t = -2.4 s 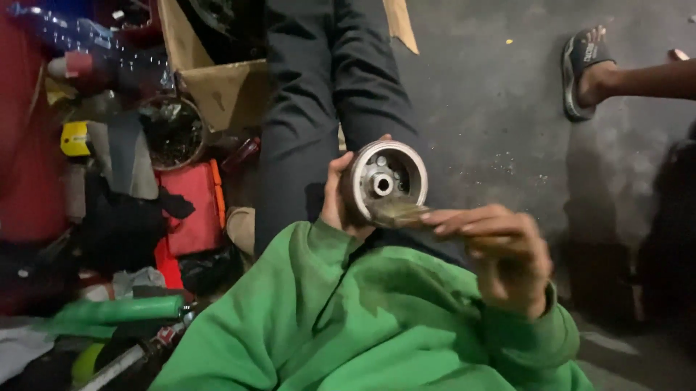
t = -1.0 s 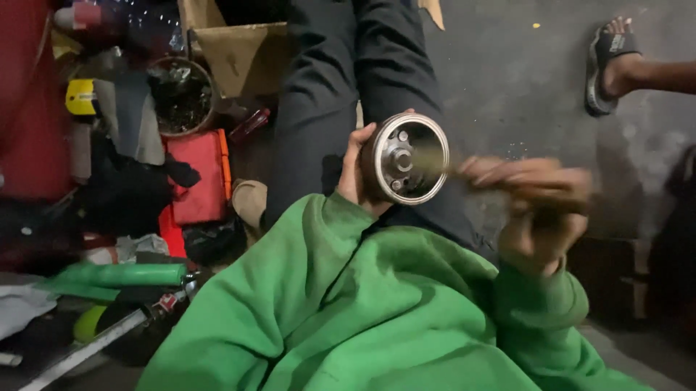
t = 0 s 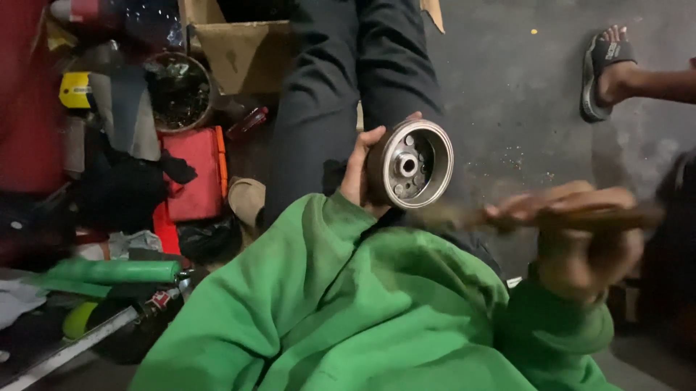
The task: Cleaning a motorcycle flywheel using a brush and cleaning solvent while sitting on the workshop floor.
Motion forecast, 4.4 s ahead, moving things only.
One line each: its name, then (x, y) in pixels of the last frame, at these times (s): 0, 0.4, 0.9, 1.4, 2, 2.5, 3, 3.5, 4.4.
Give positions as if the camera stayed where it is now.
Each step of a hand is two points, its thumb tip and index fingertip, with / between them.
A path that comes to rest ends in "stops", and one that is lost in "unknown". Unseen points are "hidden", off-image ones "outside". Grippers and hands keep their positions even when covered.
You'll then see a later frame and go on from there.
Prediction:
wooden-handled paintbrush: (522, 218) (513, 129) (498, 140) (526, 162) (490, 150) (513, 138) (512, 167) (501, 111) (470, 184)
left hand: (378, 132)/(420, 116) (376, 129)/(421, 115) (375, 128)/(420, 117) (372, 126)/(412, 121) (378, 125)/(411, 129) (377, 125)/(408, 131) (378, 130)/(415, 132) (371, 125)/(417, 108) (372, 133)/(412, 130)
right hand: (563, 219)/(562, 205) (562, 126)/(562, 109) (545, 138)/(549, 125) (580, 157)/(575, 135) (526, 145)/(529, 130) (557, 137)/(568, 121) (564, 153)/(567, 136) (518, 100)/(540, 72) (486, 194)/(485, 182)

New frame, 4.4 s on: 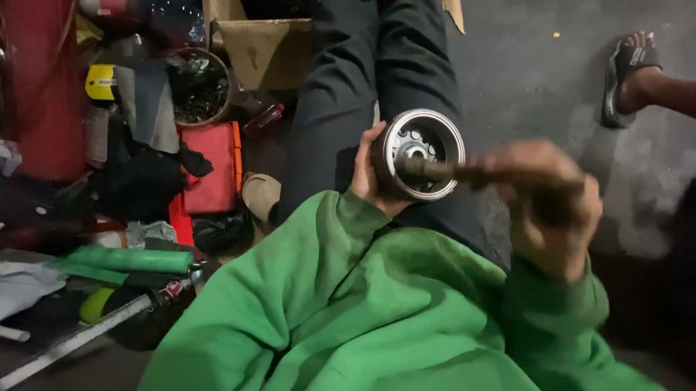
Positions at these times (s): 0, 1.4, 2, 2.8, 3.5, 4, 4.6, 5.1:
round metal flywheel: (420, 155) (420, 159) (420, 152) (417, 149) (402, 153) (408, 147) (410, 146) (413, 151)
wooden-handled paintbrush: (478, 174) (521, 128) (510, 113) (466, 166) (507, 168) (521, 158) (486, 173) (493, 144)
left hand: (379, 127)/(419, 124) (385, 128)/(429, 117) (380, 120)/(413, 119) (380, 123)/(416, 117) (365, 124)/(402, 117) (372, 120)/(408, 117) (369, 118)/(405, 114) (373, 124)/(411, 121)
right hand: (495, 184)/(494, 172) (557, 136)/(551, 120) (535, 115)/(540, 99) (516, 207)/(490, 188) (554, 183)/(556, 165) (583, 164)/(579, 151) (524, 177)/(513, 167) (540, 136)/(546, 117)

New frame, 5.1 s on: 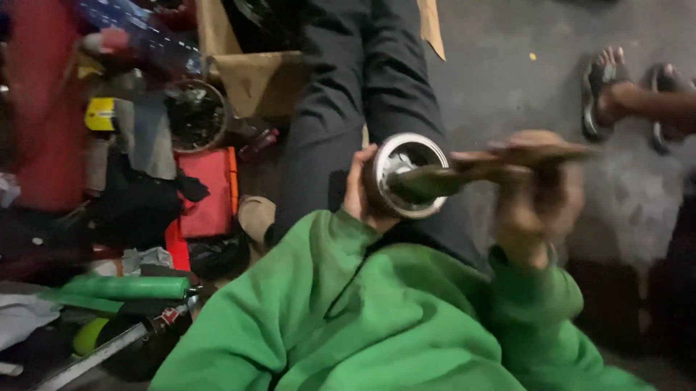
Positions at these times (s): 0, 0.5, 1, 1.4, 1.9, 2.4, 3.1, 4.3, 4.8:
round metal flywheel: (408, 176) (407, 175) (404, 174) (396, 163) (404, 177) (390, 176) (399, 189) (408, 170) (405, 169)
wooden-handled paintbrush: (478, 171) (498, 141) (514, 160) (484, 170) (512, 169) (504, 171) (470, 194) (481, 164) (456, 169)
left hand: (370, 150)/(406, 148) (371, 148)/(404, 142) (398, 184)/(386, 140) (359, 144)/(399, 138) (360, 155)/(389, 148) (349, 159)/(373, 143) (352, 152)/(397, 153) (390, 174)/(385, 142) (365, 140)/(400, 143)
right hand: (521, 165)/(525, 147) (519, 143)/(540, 132) (534, 162)/(550, 149) (520, 166)/(544, 149) (529, 183)/(548, 179) (522, 181)/(528, 178) (478, 195)/(486, 192) (500, 157)/(517, 141) (460, 181)/(470, 192)

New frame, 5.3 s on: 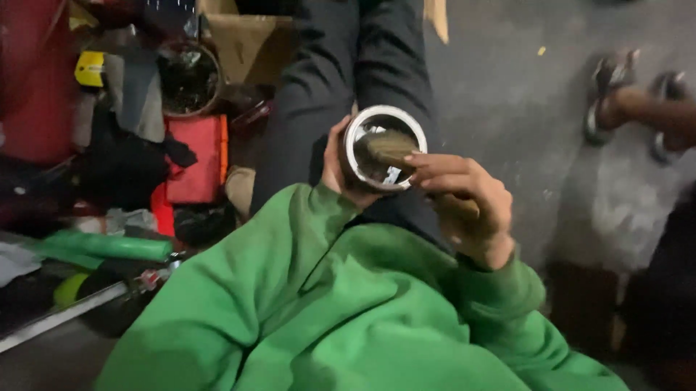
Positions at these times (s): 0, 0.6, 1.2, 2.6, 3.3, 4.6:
round metal flywheel: (384, 149) (389, 164) (386, 158) (389, 153) (387, 152) (385, 148)
wooden-handled paintbrush: (413, 159) (433, 172) (435, 180) (461, 159) (465, 144) (476, 132)
left hand: (362, 145)/(373, 126) (349, 130)/(377, 133) (348, 124)/(379, 130) (349, 129)/(381, 126) (349, 130)/(382, 130) (352, 135)/(385, 119)
right hand: (429, 194)/(422, 188) (437, 203)/(441, 205) (445, 201)/(446, 199) (504, 140)/(519, 125) (495, 131)/(521, 111) (504, 119)/(525, 94)

